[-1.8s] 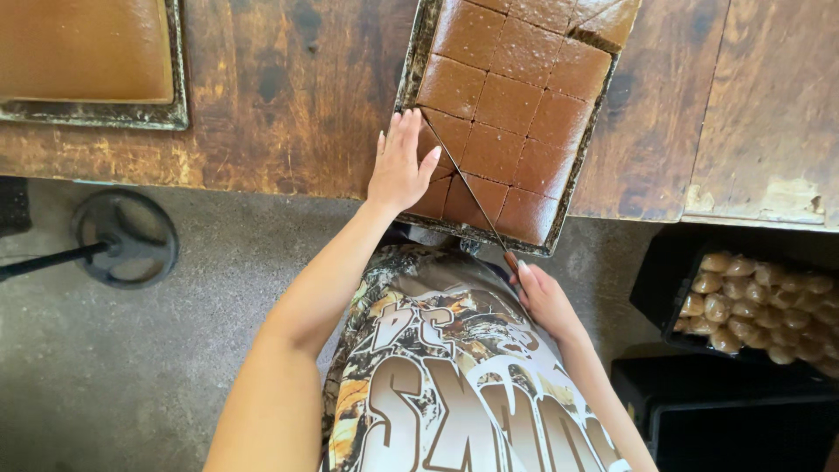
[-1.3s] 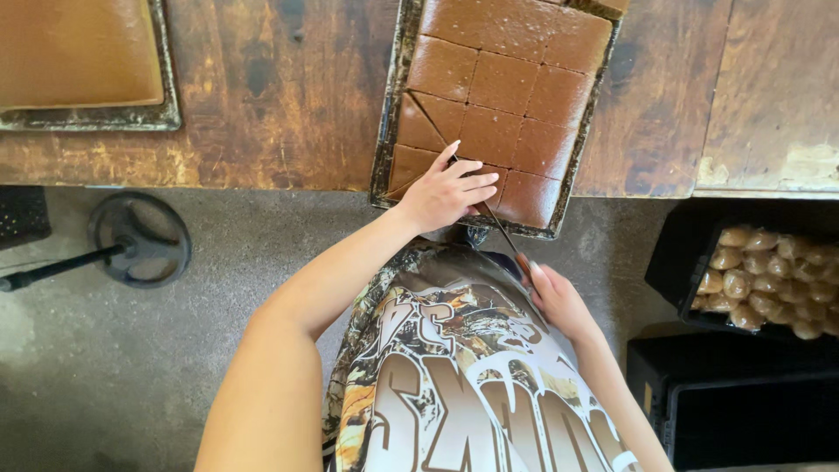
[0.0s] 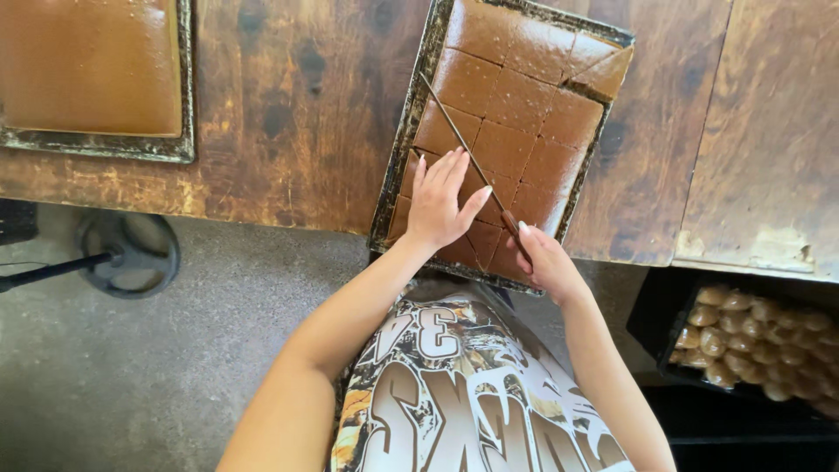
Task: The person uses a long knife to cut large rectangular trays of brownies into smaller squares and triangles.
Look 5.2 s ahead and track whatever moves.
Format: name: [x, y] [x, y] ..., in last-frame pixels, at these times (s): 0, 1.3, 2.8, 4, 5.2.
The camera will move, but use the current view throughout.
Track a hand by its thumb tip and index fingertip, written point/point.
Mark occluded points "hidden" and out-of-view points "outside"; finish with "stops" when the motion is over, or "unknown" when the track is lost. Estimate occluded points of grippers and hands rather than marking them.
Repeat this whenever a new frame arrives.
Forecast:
long knife with wooden handle: [476, 167] [487, 175] [491, 200] [600, 281] [509, 110]
left hand: [485, 193]/[465, 153] [455, 142]/[434, 107] [517, 248]/[527, 243] [535, 242]/[541, 205] [508, 105]/[483, 65]
right hand: [524, 227]/[511, 247] [534, 232]/[525, 253] [546, 275]/[540, 291] [639, 345]/[613, 360] [555, 168]/[542, 190]

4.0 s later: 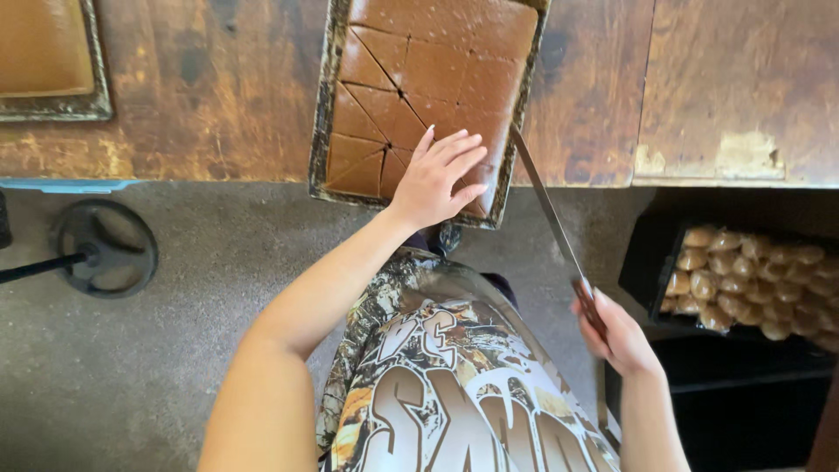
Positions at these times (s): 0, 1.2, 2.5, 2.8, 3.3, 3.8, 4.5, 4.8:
long knife with wooden handle: [558, 233] [449, 65] [502, 142] [498, 150] [476, 143] [559, 273] [477, 29] [477, 36]
left hand: [483, 195]/[484, 156] [444, 56]/[415, 17] [423, 44]/[400, 6] [417, 39]/[393, 3] [512, 218]/[532, 171] [500, 192]/[512, 151] [428, 2]/outside outside
right hand: [600, 294]/[577, 312] [501, 120]/[492, 145] [544, 183]/[537, 208] [549, 203]/[539, 225] [529, 199]/[521, 219] [620, 333]/[602, 352] [531, 98]/[515, 128] [532, 100]/[519, 129]

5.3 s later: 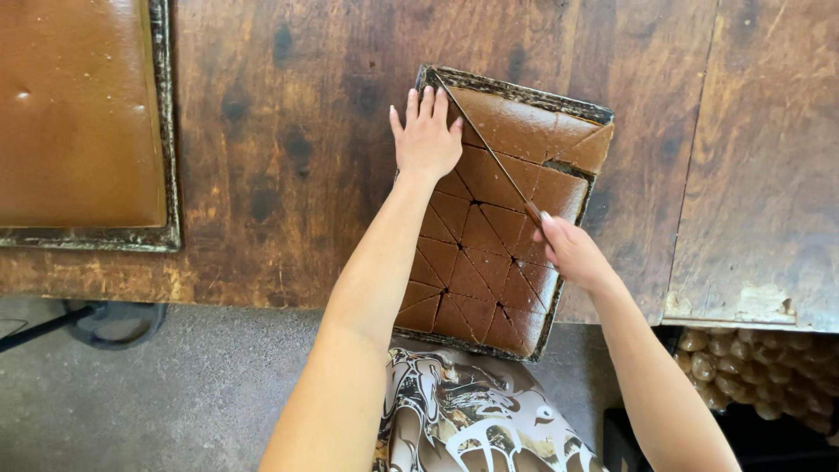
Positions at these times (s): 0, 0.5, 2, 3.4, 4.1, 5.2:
long knife with wooden handle: [492, 155] [486, 152] [539, 252] [544, 172] [537, 163] [551, 191]
left hand: [458, 121]/[437, 87] [460, 123]/[441, 91] [501, 203]/[500, 134] [485, 120]/[488, 90] [504, 112]/[488, 96] [502, 109]/[485, 87]
right hand: [542, 214]/[535, 238] [535, 211]/[531, 235] [587, 316]/[580, 338] [590, 234]/[576, 256] [579, 221]/[571, 248] [594, 251]/[587, 277]

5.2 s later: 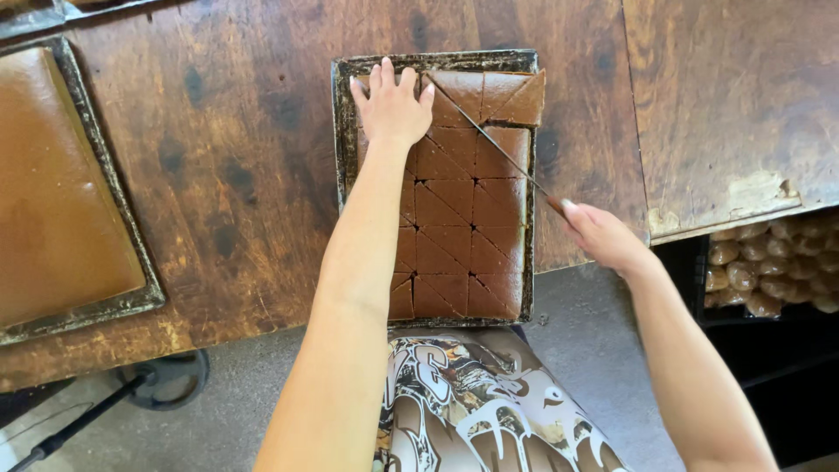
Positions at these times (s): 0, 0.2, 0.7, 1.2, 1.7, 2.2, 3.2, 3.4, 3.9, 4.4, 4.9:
long knife with wooden handle: [505, 155] [514, 159] [557, 210] [562, 266] [494, 227] [638, 180] [627, 218] [629, 232] [618, 257] [566, 248] outside
tray of brownies cut into triangles: [442, 191] [442, 191] [442, 191] [442, 191] [428, 187] [557, 140] [826, 26] [826, 26] [826, 26] hidden hidden
left hand: [429, 85]/[409, 67] [427, 83]/[408, 67] [522, 205]/[527, 162] [414, 175]/[394, 150] [308, 235]/[317, 250] [448, 159]/[447, 175] [368, 268]/[369, 258] [381, 284]/[381, 273] [340, 289]/[339, 275] [229, 269]/[231, 256] [128, 38]/[86, 2]
right hand: [564, 205]/[566, 234] [578, 212]/[580, 241] [606, 250]/[606, 273] [594, 336]/[584, 345] [512, 307]/[520, 310] [629, 250]/[627, 256] [622, 288]/[634, 292] [651, 292]/[672, 288] [611, 319]/[627, 321] [547, 313]/[564, 323] [415, 73]/[441, 60]

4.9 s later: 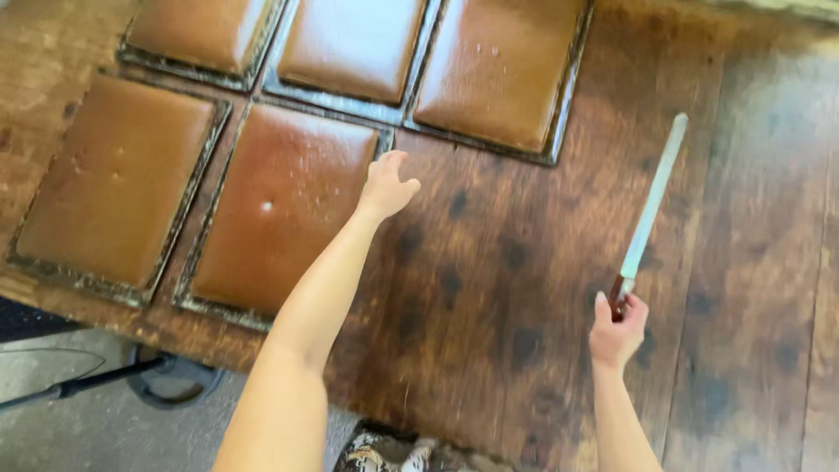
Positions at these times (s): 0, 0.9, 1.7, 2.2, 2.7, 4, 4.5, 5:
long knife with wooden handle: [649, 216] [586, 75] [582, 65] [608, 99] [612, 211] [503, 274] stops
tray with whole brownie slab: [501, 63] [506, 58] [502, 56] [503, 76] [501, 181] [523, 324] stops
left hand: [413, 183]/[402, 154] [440, 124]/[403, 106] [452, 133]/[412, 119] [447, 151]/[419, 139] [423, 261]/[408, 243] [445, 446]/[426, 375] stops
right hand: [602, 295]/[625, 295] [557, 154]/[568, 153] [556, 137]/[567, 139] [571, 168]/[580, 170] [572, 277]/[581, 278] [514, 326]/[491, 327] [512, 330]/[492, 331] [512, 332]/[495, 337]

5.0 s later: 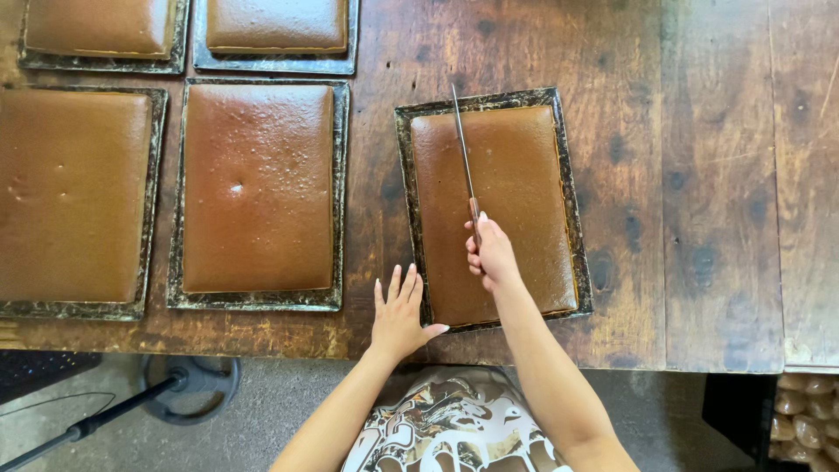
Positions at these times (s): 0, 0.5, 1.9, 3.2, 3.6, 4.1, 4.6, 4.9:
long knife with wooden handle: [467, 170] [519, 171] [471, 183] [469, 178] [471, 179] [476, 239] [480, 291] [477, 284]
right hand: [485, 219]/[470, 229] [535, 219]/[518, 228] [485, 237]/[471, 247] [485, 227]/[473, 241] [487, 229]/[474, 245] [494, 286]/[479, 299] [495, 334]/[479, 347] [491, 321]/[477, 336]

